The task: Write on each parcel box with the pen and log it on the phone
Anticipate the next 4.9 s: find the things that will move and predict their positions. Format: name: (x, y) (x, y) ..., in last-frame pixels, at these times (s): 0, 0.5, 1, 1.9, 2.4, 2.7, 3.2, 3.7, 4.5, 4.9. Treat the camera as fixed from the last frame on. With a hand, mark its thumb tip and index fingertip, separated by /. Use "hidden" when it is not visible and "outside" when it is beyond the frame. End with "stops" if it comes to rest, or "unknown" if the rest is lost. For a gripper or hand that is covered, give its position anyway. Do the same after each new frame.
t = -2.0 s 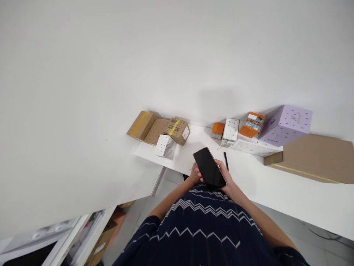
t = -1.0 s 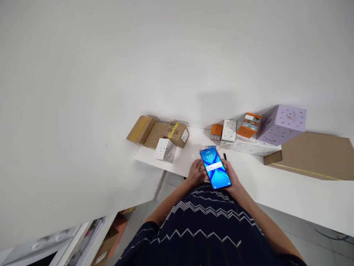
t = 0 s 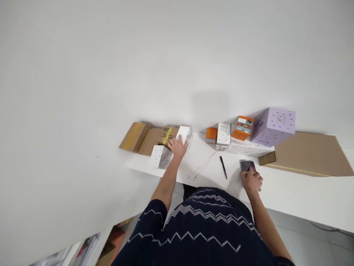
small orange and green box: (211, 135) (212, 134) (207, 144) (208, 165) (210, 164) (212, 162) (210, 162) (210, 164) (213, 161) (214, 160)
left hand: (186, 141)/(179, 135) (213, 141)/(213, 133) (208, 152)/(207, 143) (198, 158)/(200, 157) (204, 165)/(200, 156) (204, 163)/(201, 155) (201, 159)/(199, 153) (199, 156)/(202, 157) stops
right hand: (242, 171)/(250, 167) (242, 171)/(247, 166) (241, 172)/(245, 167) (217, 166)/(214, 160) (219, 167)/(215, 160) (220, 165)/(216, 159) (220, 165)/(215, 159) (219, 164)/(215, 163) (225, 161)/(220, 158) (225, 161)/(223, 155)

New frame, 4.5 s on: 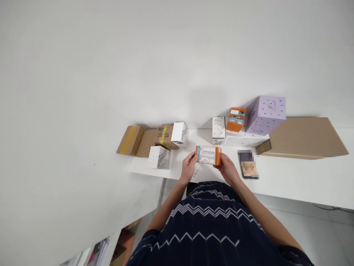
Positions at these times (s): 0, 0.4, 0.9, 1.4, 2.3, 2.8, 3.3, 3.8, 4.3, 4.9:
black pen: (219, 154) (219, 154) (219, 154) (219, 154) (221, 158) (226, 156) (219, 157) (218, 157) (217, 157) (223, 157)
left hand: (198, 155)/(199, 152) (196, 155)/(199, 151) (199, 158)/(197, 150) (192, 153)/(193, 150) (205, 160)/(195, 152) (200, 160)/(198, 155) (208, 167)/(211, 160) stops
right hand: (221, 154)/(217, 152) (221, 154)/(220, 149) (216, 156)/(214, 160) (212, 160)/(213, 154) (221, 163)/(224, 161) (222, 161)/(222, 162) (210, 155)/(212, 156) (210, 155)/(211, 156) (210, 155)/(210, 156) (222, 163)/(223, 164)

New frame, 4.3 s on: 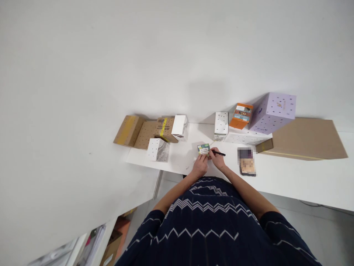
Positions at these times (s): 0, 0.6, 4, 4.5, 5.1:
smartphone: (247, 162) (247, 162) (220, 160) (245, 167) (246, 167)
small orange and green box: (204, 150) (204, 151) (203, 150) (205, 152) (181, 151)
left hand: (207, 164)/(210, 156) (207, 164)/(210, 157) (205, 163)/(207, 155) (205, 161)/(203, 144) (181, 160)/(178, 147)
right hand: (210, 151)/(210, 151) (220, 159)/(221, 160) (224, 153)/(213, 153) (240, 166)/(249, 160) (236, 165)/(239, 159)

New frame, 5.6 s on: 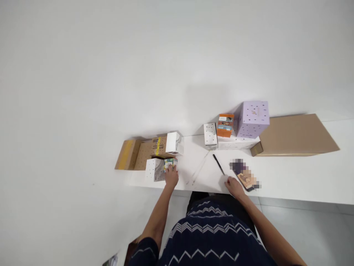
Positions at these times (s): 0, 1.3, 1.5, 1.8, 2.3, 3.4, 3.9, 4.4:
orange box with floral front: (225, 125) (206, 154) (203, 163) (204, 168) (206, 163) stops
left hand: (176, 173)/(176, 166) (190, 167)/(193, 161) (192, 163)/(194, 154) (200, 172)/(198, 157) (201, 163)/(204, 161) (203, 170)/(204, 160) stops
right hand: (227, 182)/(228, 183) (212, 161)/(215, 157) (208, 170)/(211, 164) (210, 168)/(208, 169) (214, 165)/(211, 168) (214, 175)/(215, 176) stops

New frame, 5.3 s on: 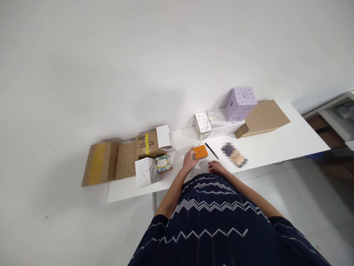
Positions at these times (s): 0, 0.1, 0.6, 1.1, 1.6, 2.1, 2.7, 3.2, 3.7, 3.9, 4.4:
left hand: (198, 160)/(196, 152) (198, 159)/(196, 152) (192, 150)/(190, 146) (200, 162)/(191, 146) (198, 158)/(195, 147) (194, 151)/(191, 146) (202, 157)/(203, 154) stops
right hand: (208, 163)/(209, 164) (208, 163)/(209, 164) (209, 163)/(209, 164) (212, 155)/(213, 154) (213, 156)/(214, 156) (216, 148)/(218, 149) (202, 149)/(202, 149) (202, 149)/(202, 149) (201, 149)/(202, 149) (201, 148)/(202, 149) (211, 148)/(210, 151)

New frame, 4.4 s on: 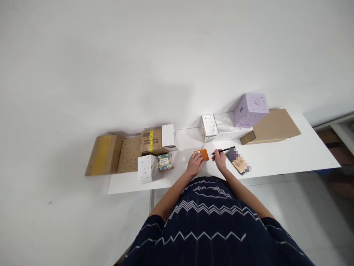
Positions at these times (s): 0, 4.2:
black pen: (220, 151) (217, 158)
right hand: (214, 151)/(213, 155) (233, 157)/(236, 155)

